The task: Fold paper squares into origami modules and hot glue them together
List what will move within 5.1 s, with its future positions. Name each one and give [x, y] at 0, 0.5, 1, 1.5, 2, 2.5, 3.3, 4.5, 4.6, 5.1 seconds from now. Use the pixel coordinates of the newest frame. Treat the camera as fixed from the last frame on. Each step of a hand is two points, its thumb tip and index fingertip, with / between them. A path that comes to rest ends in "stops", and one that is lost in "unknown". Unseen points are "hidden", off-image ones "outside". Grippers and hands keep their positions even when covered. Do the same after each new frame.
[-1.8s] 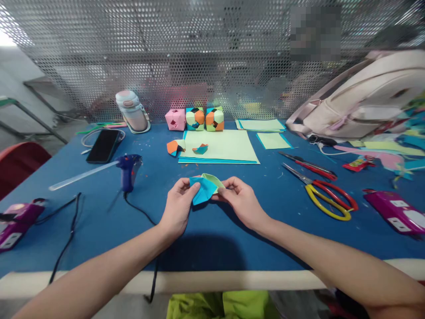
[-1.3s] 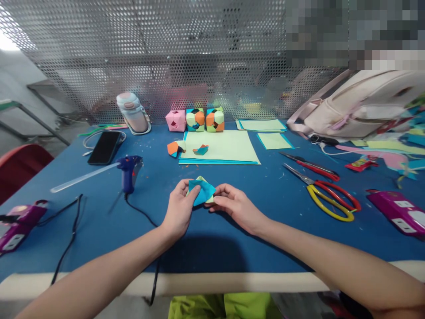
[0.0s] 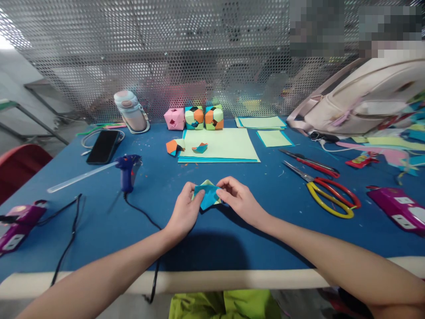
blue and green origami module: [209, 195] [213, 199] [211, 202] [210, 201] [213, 193] [213, 198] [206, 218] [158, 260] [163, 248] [184, 180]
dark blue hot glue gun: [127, 167] [127, 167] [127, 167] [127, 167] [127, 167] [127, 167] [127, 167] [156, 168] [181, 168] [230, 170]
left hand: [204, 189]/[200, 195] [211, 199]/[205, 201] [210, 196]/[210, 201] [209, 195]/[209, 199] [211, 191]/[215, 198] [213, 193]/[216, 190] [205, 209]/[211, 202] [167, 245]/[166, 241] [169, 233]/[169, 230] [186, 182]/[183, 179]
right hand: [216, 192]/[218, 191] [217, 198]/[215, 189] [214, 197]/[212, 192] [215, 197]/[226, 205] [216, 191]/[221, 201] [212, 191]/[218, 204] unknown

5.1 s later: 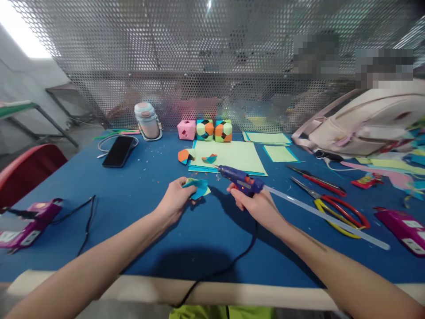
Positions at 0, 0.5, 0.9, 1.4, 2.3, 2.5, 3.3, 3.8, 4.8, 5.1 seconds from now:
blue and green origami module: [198, 188] [206, 199] [211, 207] [212, 204] [210, 207] [206, 202] [201, 201] stops
dark blue hot glue gun: [243, 181] [237, 188] [233, 191] [234, 191] [230, 193] [237, 196] [226, 210] [228, 210] [225, 211] [224, 211]
left hand: [199, 190]/[197, 186] [203, 201]/[201, 198] [212, 206]/[209, 205] [212, 196]/[212, 202] [213, 201]/[207, 205] [208, 198]/[203, 201] stops
right hand: [231, 188]/[229, 191] [222, 196]/[225, 195] [218, 200]/[222, 198] [220, 197]/[224, 196] [219, 200]/[224, 198] [224, 201]/[228, 201] [221, 215]/[227, 217] stops

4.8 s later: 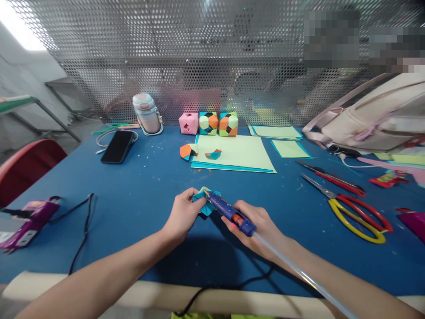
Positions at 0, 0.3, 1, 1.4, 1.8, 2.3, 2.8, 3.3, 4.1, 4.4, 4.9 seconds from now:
blue and green origami module: [206, 202] [206, 203] [205, 200] [205, 197] [208, 204] [213, 217] [214, 214] [214, 215] [215, 218] [214, 219] [215, 223]
dark blue hot glue gun: [232, 214] [231, 214] [236, 210] [239, 186] stops
left hand: [210, 197]/[205, 200] [210, 198]/[207, 200] [208, 195]/[203, 198] [208, 193]/[202, 195] [212, 202]/[205, 202] [217, 212]/[211, 213] [211, 208]/[208, 210] [211, 205]/[210, 207] [212, 205]/[211, 208] [212, 206]/[212, 209] [215, 207]/[213, 209]
right hand: [227, 220]/[234, 222] [227, 219]/[234, 222] [229, 214]/[236, 217] [233, 191]/[233, 190] [246, 204]/[258, 211] [219, 209]/[217, 206] [221, 207]/[219, 211] [220, 207]/[219, 211] [220, 208]/[216, 208] [223, 210]/[215, 213] [226, 213]/[213, 215]

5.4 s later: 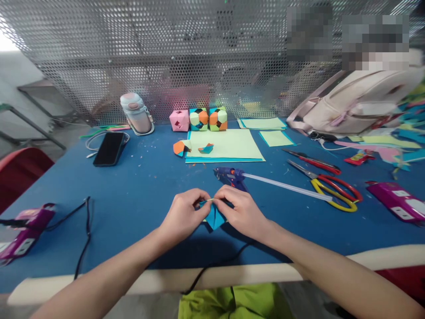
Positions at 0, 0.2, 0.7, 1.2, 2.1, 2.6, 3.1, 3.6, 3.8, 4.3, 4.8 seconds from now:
blue and green origami module: [213, 214] [214, 217] [215, 202] [209, 197] [208, 198] [209, 204] [213, 215] [199, 191] [203, 193] [200, 191] [199, 194]
dark blue hot glue gun: [230, 176] [230, 176] [230, 176] [230, 176] [230, 176] [230, 176] [230, 176] [230, 176] [230, 176] [236, 176] [224, 196]
left hand: [209, 202]/[211, 205] [208, 205]/[212, 210] [209, 195]/[209, 196] [203, 196]/[198, 203] [211, 195]/[212, 194] [213, 195]/[214, 197] [216, 203]/[217, 210] [203, 186]/[202, 188] [205, 187]/[204, 190] [200, 186]/[201, 190] [200, 188]/[198, 196]
right hand: [215, 199]/[216, 208] [215, 202]/[215, 210] [218, 198]/[213, 192] [216, 195]/[218, 197] [219, 192]/[218, 199] [217, 196]/[214, 197] [215, 199]/[213, 204] [236, 209]/[246, 218] [240, 195]/[252, 199] [228, 183]/[229, 190] [221, 202]/[226, 206]

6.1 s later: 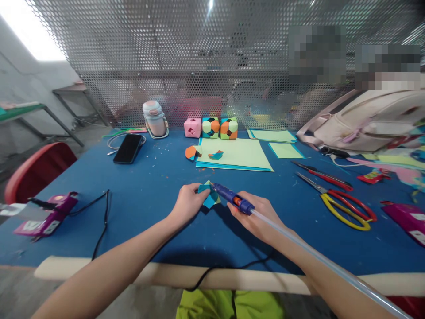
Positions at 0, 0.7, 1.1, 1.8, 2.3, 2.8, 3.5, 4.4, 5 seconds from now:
dark blue hot glue gun: [234, 199] [231, 200] [233, 199] [238, 196] [245, 180] [245, 187] [232, 199] [234, 202] [244, 183]
left hand: [211, 190]/[206, 200] [211, 190]/[206, 199] [211, 190]/[206, 199] [211, 189]/[207, 197] [209, 184]/[208, 190] [207, 186]/[207, 193] [207, 189]/[205, 198] [209, 192]/[206, 200] [208, 188]/[207, 191]
right hand: [230, 205]/[234, 210] [230, 205]/[235, 210] [231, 204]/[235, 210] [233, 202]/[238, 207] [238, 185]/[236, 187] [236, 192]/[237, 198] [228, 203]/[235, 210] [228, 206]/[235, 212] [239, 184]/[238, 191]

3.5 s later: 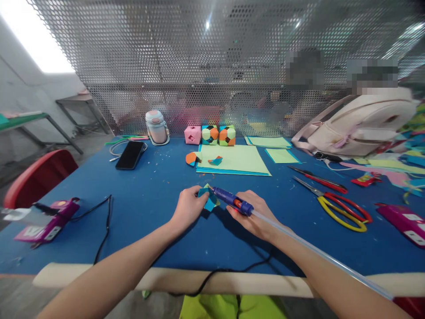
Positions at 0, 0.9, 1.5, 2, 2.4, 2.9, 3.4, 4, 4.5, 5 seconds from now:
blue and green origami module: [209, 198] [211, 200] [207, 194] [214, 202] [217, 206] [222, 212] [223, 211] [224, 217] [224, 218] [224, 222]
dark blue hot glue gun: [233, 201] [235, 204] [244, 186] stops
left hand: [208, 193]/[206, 201] [210, 195]/[208, 203] [209, 191]/[209, 195] [218, 197]/[215, 200] [221, 201]/[219, 205] [224, 203]/[222, 204] [223, 201]/[220, 201] [221, 205]/[222, 207] [221, 205]/[224, 207] [222, 204]/[223, 210]
right hand: [229, 206]/[236, 212] [229, 208]/[237, 215] [239, 187]/[238, 195] [252, 201]/[270, 213] [222, 199]/[223, 196] [224, 202]/[225, 203] [225, 203]/[225, 202] [227, 205]/[227, 209] [226, 205]/[226, 207] [227, 206]/[227, 211]

